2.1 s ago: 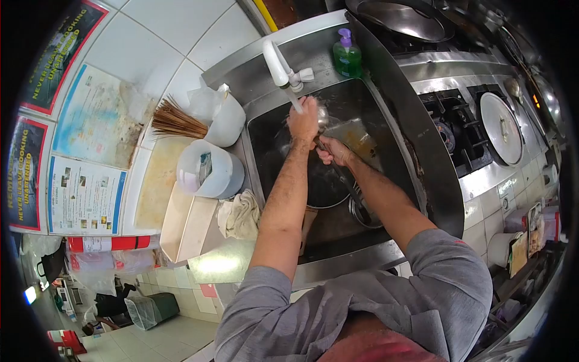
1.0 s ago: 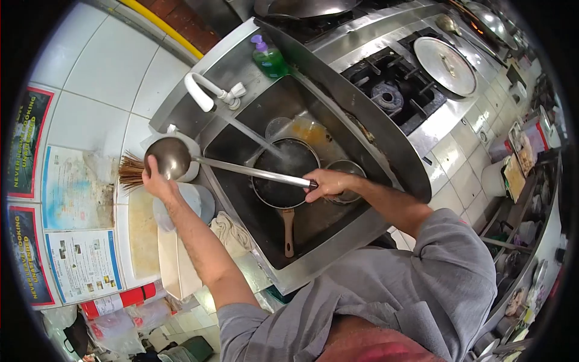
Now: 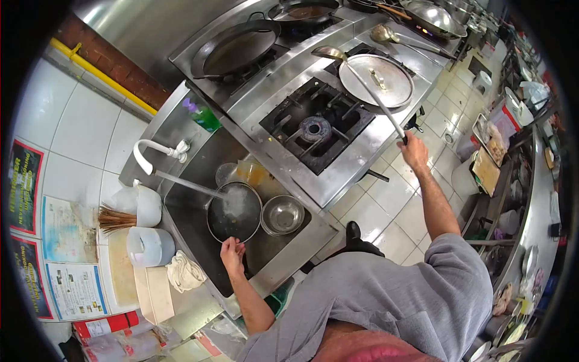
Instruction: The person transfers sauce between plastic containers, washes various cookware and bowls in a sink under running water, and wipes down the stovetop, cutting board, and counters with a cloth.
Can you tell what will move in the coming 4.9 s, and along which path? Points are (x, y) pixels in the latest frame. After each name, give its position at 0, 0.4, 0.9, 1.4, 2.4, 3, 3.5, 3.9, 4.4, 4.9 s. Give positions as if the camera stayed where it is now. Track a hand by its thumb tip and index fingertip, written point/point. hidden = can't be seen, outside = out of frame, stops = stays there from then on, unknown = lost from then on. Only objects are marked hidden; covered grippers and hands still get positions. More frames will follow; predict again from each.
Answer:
long steel ladle with wooden grip: (364, 84) (392, 58) (385, 36) (380, 32) (385, 28) stops
off-white cleaning cloth: (185, 272) (185, 272) (185, 272) (185, 272) (185, 272) (185, 272) (179, 277) (190, 271) (314, 65) (347, 32)
left hand: (232, 237)/(236, 238) (230, 229)/(234, 229) (248, 201)/(245, 201) (333, 124)/(325, 132) (326, 194)/(317, 197) outside (332, 359)/(335, 359) (265, 320)/(266, 318) (301, 216)/(289, 212) (306, 169)/(279, 187)
right hand: (400, 144)/(406, 139) (417, 108)/(422, 106) (417, 72)/(418, 67) (412, 58)/(412, 52) (393, 73)/(388, 69) (231, 327)/(216, 319) (191, 282)/(180, 279) (170, 278)/(164, 269) (325, 40)/(317, 38) (349, 29)/(340, 18)

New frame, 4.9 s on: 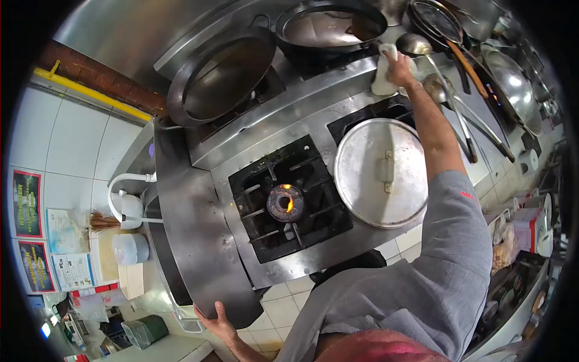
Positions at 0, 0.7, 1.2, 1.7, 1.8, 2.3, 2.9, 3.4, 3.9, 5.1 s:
off-white cleaning cloth: (387, 72) (232, 154) (400, 88) (283, 134) (250, 154) (237, 237) (400, 238) (468, 193) (433, 127) (345, 240)
large round metal pot lid: (384, 172) (384, 172) (384, 172) (384, 172) (384, 172) (384, 172) (384, 172) (387, 173) (367, 208) (276, 316)
left hand: (216, 302)/(198, 299) (213, 301)/(190, 298) (211, 296)/(191, 300) (207, 299)/(196, 294) (206, 299)/(194, 294) (208, 306)/(190, 297) (366, 245)/(359, 232) (395, 169)/(384, 165) (375, 214)/(365, 212) (279, 330)/(275, 327)
right hand: (390, 71)/(384, 48) (232, 140)/(228, 132) (390, 96)/(391, 90) (261, 145)/(263, 143) (231, 167)/(229, 164) (244, 263)/(240, 260) (408, 262)/(405, 254) (475, 181)/(487, 163) (439, 114)/(438, 99) (362, 253)/(351, 249)

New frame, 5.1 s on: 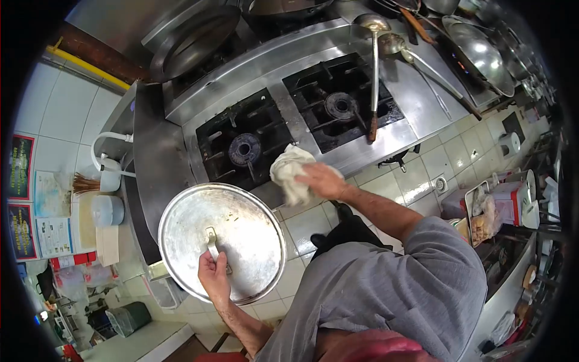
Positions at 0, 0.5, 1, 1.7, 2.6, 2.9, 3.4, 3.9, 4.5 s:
off-white cleaning cloth: (293, 172) (356, 137) (368, 57) (304, 30) (287, 119) (355, 148) (230, 214) (373, 151) (281, 69)
large round metal pot lid: (222, 243) (232, 236) (244, 233) (253, 243) (256, 292) (256, 311) (259, 321) (260, 319) (274, 320)
left hand: (221, 254)/(217, 252) (231, 243)/(228, 245) (244, 237)/(241, 241) (254, 247)/(249, 250) (257, 299)/(255, 300) (255, 319)/(253, 319) (258, 324)/(256, 325) (258, 321)/(256, 323) (271, 323)/(271, 327)
right hand: (312, 186)/(299, 178) (396, 114)/(391, 104) (387, 30)/(387, 20) (308, 5)/outside (287, 127)/(288, 119) (372, 154)/(358, 146) (233, 238)/(224, 236) (383, 159)/(373, 147) (269, 75)/(266, 71)

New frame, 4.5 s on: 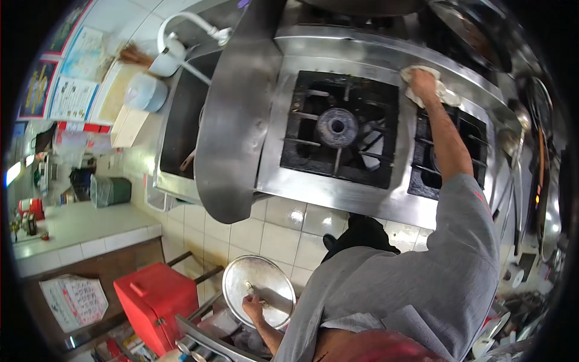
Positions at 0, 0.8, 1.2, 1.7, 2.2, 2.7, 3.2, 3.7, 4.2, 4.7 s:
off-white cleaning cloth: (425, 85) (293, 177) (458, 212) (419, 208) (463, 247) (463, 245) (375, 212) (361, 244) (366, 224) (142, 198)
large round metal pot lid: (259, 291) (246, 288) (239, 283) (288, 269) (438, 169) (459, 158) stops
left hand: (256, 295)/(252, 297) (244, 290)/(242, 292) (236, 288)/(232, 289) (289, 274)/(280, 273) (443, 170)/(434, 161) (472, 170)/(467, 159) (317, 235)/(313, 230) (310, 191)/(309, 188) (311, 192)/(306, 188) (208, 226)/(211, 225)
right hand: (412, 80)/(410, 73) (294, 199)/(281, 193) (452, 223)/(454, 213) (402, 222)/(402, 209) (456, 259)/(465, 248) (471, 243)/(471, 239) (365, 207)/(375, 202) (365, 239)/(365, 232) (386, 221)/(379, 210) (128, 185)/(131, 173)

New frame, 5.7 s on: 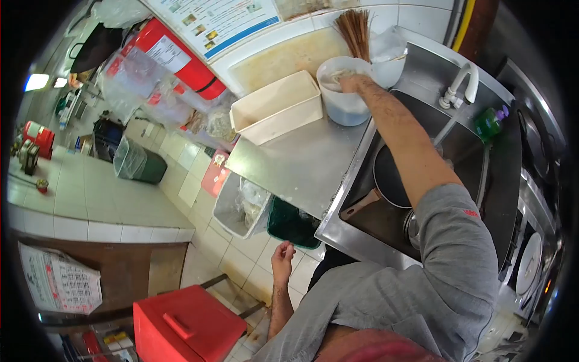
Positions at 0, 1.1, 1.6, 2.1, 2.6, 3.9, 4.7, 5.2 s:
off-white cleaning cloth: (337, 80) (423, 159) (443, 155) (442, 150) (448, 153) (442, 134) (447, 147) (438, 135)
left hand: (291, 246)/(289, 243) (427, 137)/(432, 144) (457, 140)/(457, 140) (434, 128)/(446, 133) (454, 162)/(451, 142) (452, 135)/(445, 130) (458, 149)/(453, 135) (440, 128)/(440, 130)
right hand: (349, 93)/(349, 87) (427, 135)/(431, 138) (447, 148)/(436, 147) (444, 136)/(445, 132) (453, 145)/(443, 140) (450, 135)/(447, 132) (463, 144)/(446, 138) (443, 133)/(441, 133)

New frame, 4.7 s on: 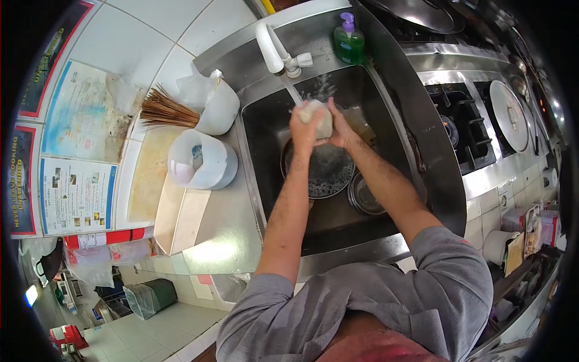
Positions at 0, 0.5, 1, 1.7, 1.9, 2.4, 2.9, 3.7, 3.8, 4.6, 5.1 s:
off-white cleaning cloth: (317, 119) (302, 116) (313, 124) (292, 130) (292, 146) (287, 185) (286, 237) (205, 321) (204, 330) outside outside
left hand: (324, 113)/(311, 103) (296, 108)/(300, 108) (312, 110)/(313, 105) (292, 125)/(281, 121) (297, 139)/(285, 137) (279, 174)/(287, 167) (282, 212)/(289, 210) (201, 328)/(199, 324) (197, 339)/(195, 335) outside outside
right hand: (331, 98)/(313, 108) (302, 110)/(304, 108) (310, 100)/(317, 95) (302, 81)/(299, 90) (293, 127)/(284, 127) (282, 186)/(280, 181) (277, 243)/(271, 242) (206, 318)/(197, 308) (204, 321)/(196, 313) (192, 359)/(190, 356) outside

